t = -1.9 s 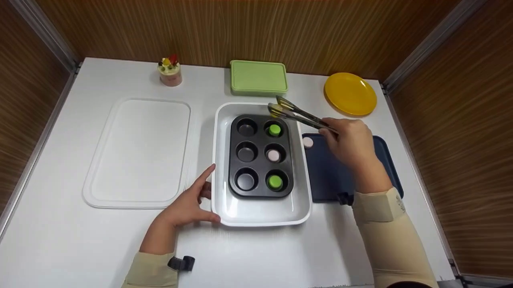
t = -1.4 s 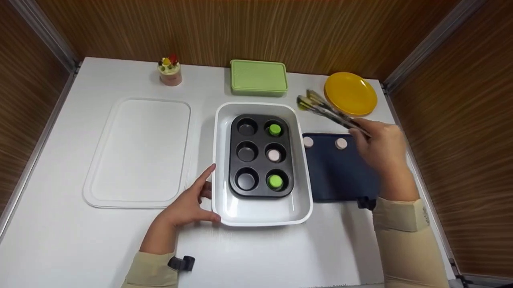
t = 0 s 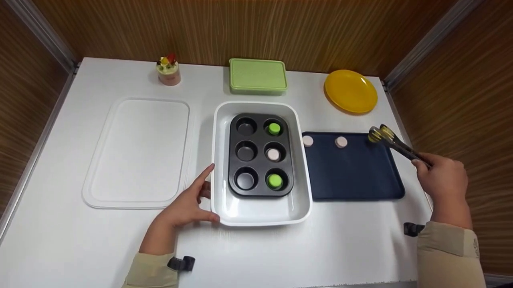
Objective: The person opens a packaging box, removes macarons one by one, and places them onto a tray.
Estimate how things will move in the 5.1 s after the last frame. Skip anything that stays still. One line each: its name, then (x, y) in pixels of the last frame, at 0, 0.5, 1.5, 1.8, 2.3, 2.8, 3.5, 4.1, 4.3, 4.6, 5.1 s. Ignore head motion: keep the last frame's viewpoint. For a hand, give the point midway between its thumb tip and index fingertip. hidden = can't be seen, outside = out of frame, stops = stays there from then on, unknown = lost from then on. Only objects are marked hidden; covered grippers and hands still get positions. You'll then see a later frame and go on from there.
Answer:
metal tongs: (400, 146) (398, 151) (387, 145) (372, 146) (336, 163) (312, 179) (308, 187) stops
right hand: (421, 155) (417, 159) (405, 155) (392, 157) (360, 171) (337, 185) (329, 190) (327, 191) (327, 191) (326, 191) (330, 192)

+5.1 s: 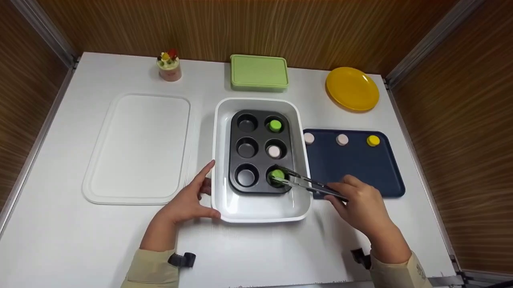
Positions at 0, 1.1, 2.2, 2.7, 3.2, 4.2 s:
metal tongs: (309, 184) (354, 181) (352, 199) (354, 198) (356, 184) (303, 161)
green macaron: (277, 175) (315, 160) (319, 182) stops
right hand: (331, 190) (378, 192) (374, 209) (375, 209) (377, 196) (324, 169)

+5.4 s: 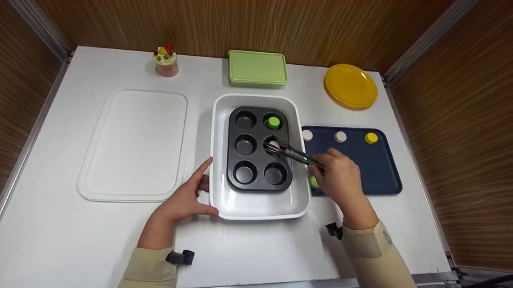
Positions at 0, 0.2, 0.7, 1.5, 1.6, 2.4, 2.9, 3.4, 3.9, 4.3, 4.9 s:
metal tongs: (297, 155) (298, 155) (305, 156) (359, 159) (367, 162) (381, 194) (377, 202) (377, 195) (343, 157) (313, 136) (299, 130)
pink macaron: (273, 146) (273, 145) (277, 143) (327, 137) (335, 139) (352, 171) (350, 182) stops
right hand: (317, 162) (316, 161) (325, 162) (379, 171) (387, 175) (399, 205) (396, 214) (397, 206) (364, 169) (332, 147) (316, 138)

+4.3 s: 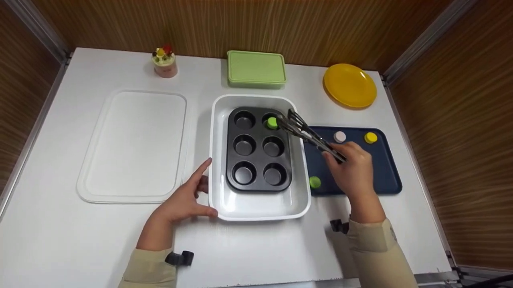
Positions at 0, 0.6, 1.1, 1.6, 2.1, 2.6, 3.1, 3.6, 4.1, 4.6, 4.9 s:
metal tongs: (312, 137) (298, 131) (294, 131) (294, 131) (297, 132) (310, 134) (351, 149) (393, 163) (410, 186) (409, 201) (408, 202)
green macaron: (273, 122) (273, 122) (273, 122) (272, 122) (273, 121) (283, 117) (324, 126) (366, 135) (386, 160) (387, 178) (385, 179)
right hand: (331, 147) (315, 138) (309, 137) (308, 137) (314, 140) (331, 148) (370, 165) (410, 179) (428, 202) (426, 216) (424, 216)

